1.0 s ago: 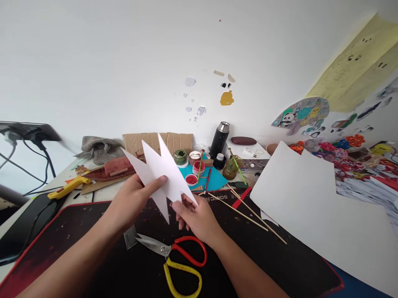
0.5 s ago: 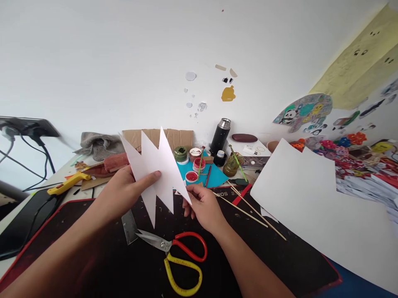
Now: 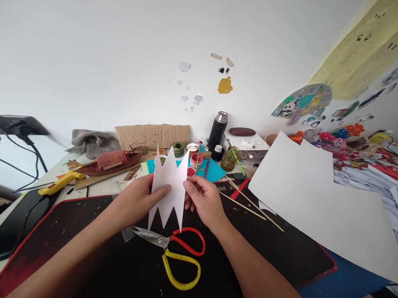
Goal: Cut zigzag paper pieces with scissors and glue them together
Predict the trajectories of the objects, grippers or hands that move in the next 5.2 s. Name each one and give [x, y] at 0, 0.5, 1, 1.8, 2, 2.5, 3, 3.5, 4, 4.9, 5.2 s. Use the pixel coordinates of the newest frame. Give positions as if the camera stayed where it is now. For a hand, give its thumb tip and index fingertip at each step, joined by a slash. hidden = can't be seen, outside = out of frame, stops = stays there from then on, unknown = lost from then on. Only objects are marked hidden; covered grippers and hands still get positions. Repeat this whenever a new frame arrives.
red and white zigzag paper cutout: [168, 187] [166, 186] [167, 188] [167, 187] [167, 189] [158, 176] [165, 175] [150, 193] [151, 188] [156, 188] [157, 189]
left hand: [174, 186]/[170, 190] [176, 185]/[170, 186] [178, 186]/[172, 186] [178, 185]/[171, 188] [179, 188]/[174, 189] [168, 171]/[162, 174] [143, 151]/[155, 153] [135, 173]/[136, 161] unknown
right hand: [181, 181]/[182, 187] [183, 180]/[181, 189] [180, 182]/[178, 193] [179, 184]/[179, 194] [177, 185]/[179, 192] [182, 181]/[178, 188] [184, 180]/[185, 186] [175, 191]/[176, 194] [182, 182]/[180, 186] [178, 188]/[178, 193] [180, 185]/[178, 186]

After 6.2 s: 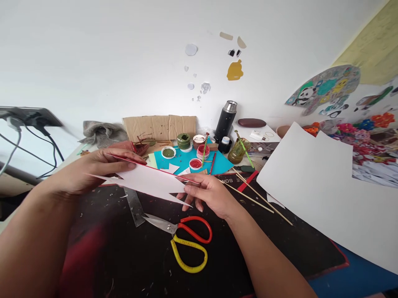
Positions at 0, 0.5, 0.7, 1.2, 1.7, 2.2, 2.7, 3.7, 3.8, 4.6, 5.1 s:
red and white zigzag paper cutout: [152, 180] [157, 208] [160, 208] [158, 210] [158, 211] [156, 211] [166, 190] [176, 210] [176, 210] [182, 184] [177, 183]
right hand: [181, 187]/[174, 180] [180, 182]/[173, 189] [173, 192]/[170, 198] [168, 199]/[172, 203] [167, 202]/[172, 205] [166, 202]/[170, 206] [176, 185]/[176, 191] [170, 198]/[170, 196] [174, 195]/[176, 200] [185, 176]/[186, 181] [194, 168]/[185, 177]

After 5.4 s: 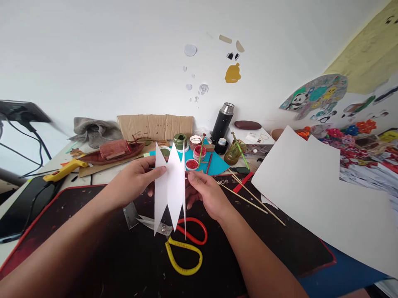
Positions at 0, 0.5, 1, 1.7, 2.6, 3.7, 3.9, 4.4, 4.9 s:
red and white zigzag paper cutout: [172, 185] [176, 188] [179, 197] [170, 178] [158, 171] [153, 164] [153, 164] [142, 158] [168, 183]
left hand: [173, 168]/[172, 168] [172, 175]/[176, 171] [177, 175]/[185, 175] [176, 165]/[167, 166] [160, 150]/[151, 160] [152, 145]/[144, 154] [153, 145]/[145, 154] [137, 136]/[131, 148] [169, 161]/[165, 163]
right hand: [186, 173]/[178, 182] [185, 175]/[178, 184] [184, 177]/[177, 188] [191, 167]/[179, 175] [173, 186]/[170, 185] [175, 182]/[181, 190] [175, 182]/[180, 189] [179, 179]/[179, 182] [186, 172]/[176, 183]

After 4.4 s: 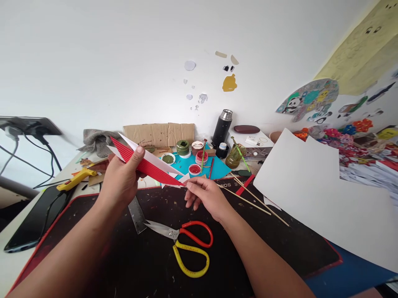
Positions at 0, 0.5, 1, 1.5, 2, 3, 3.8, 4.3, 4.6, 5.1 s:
red and white zigzag paper cutout: [149, 165] [174, 187] [179, 189] [182, 183] [183, 184] [181, 193] [172, 196] [172, 198] [172, 199] [175, 208]
left hand: [146, 145]/[140, 156] [175, 167]/[170, 169] [178, 167]/[182, 165] [180, 171]/[182, 169] [183, 176]/[184, 170] [183, 189]/[186, 179] [179, 177]/[179, 175] [181, 175]/[176, 176] [182, 175]/[174, 179] [185, 179]/[176, 177]
right hand: [184, 183]/[183, 186] [190, 176]/[181, 187] [184, 183]/[182, 192] [188, 177]/[185, 184] [191, 176]/[186, 187] [188, 176]/[190, 183] [186, 179]/[188, 185] [187, 180]/[188, 186] [186, 180]/[188, 183] [189, 178]/[191, 185]

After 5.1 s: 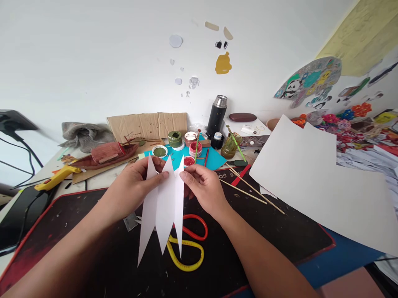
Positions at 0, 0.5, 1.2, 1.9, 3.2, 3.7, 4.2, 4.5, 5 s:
red and white zigzag paper cutout: [164, 204] [166, 203] [167, 200] [172, 201] [174, 205] [172, 205] [167, 202] [166, 203] [163, 204]
left hand: [174, 173]/[165, 171] [179, 173]/[173, 170] [176, 176]/[172, 169] [179, 174]/[175, 168] [182, 174]/[176, 172] [182, 172]/[173, 175] [175, 171]/[168, 172] [176, 171]/[170, 173] [175, 171]/[168, 176]
right hand: [178, 171]/[182, 179] [177, 171]/[177, 179] [178, 172]/[176, 176] [178, 177]/[178, 179] [178, 178]/[179, 180] [176, 179]/[177, 182] [176, 175]/[180, 175] [175, 178]/[178, 177] [173, 179]/[177, 178]

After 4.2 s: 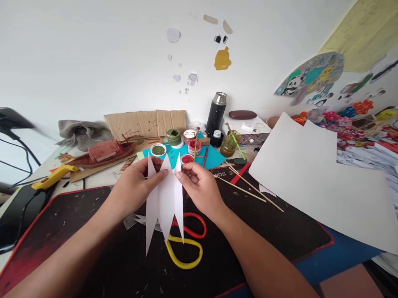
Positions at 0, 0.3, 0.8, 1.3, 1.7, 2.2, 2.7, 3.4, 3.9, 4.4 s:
red and white zigzag paper cutout: [165, 200] [164, 202] [161, 203] [163, 200] [163, 197] [146, 202] [160, 195] [159, 189] [160, 196] [156, 195]
left hand: [173, 169]/[166, 170] [174, 169]/[168, 172] [173, 170]/[166, 175] [173, 167]/[164, 171] [172, 171]/[167, 166] [169, 176]/[162, 178] [168, 175]/[170, 164] [164, 168]/[161, 164] [169, 177]/[167, 167] [171, 176]/[168, 168]
right hand: [174, 174]/[178, 174] [173, 176]/[176, 175] [171, 177]/[175, 177] [171, 174]/[174, 176] [175, 170]/[175, 174] [177, 170]/[179, 171] [179, 167]/[179, 172] [182, 169]/[183, 164] [177, 175]/[174, 172] [178, 173]/[174, 172]

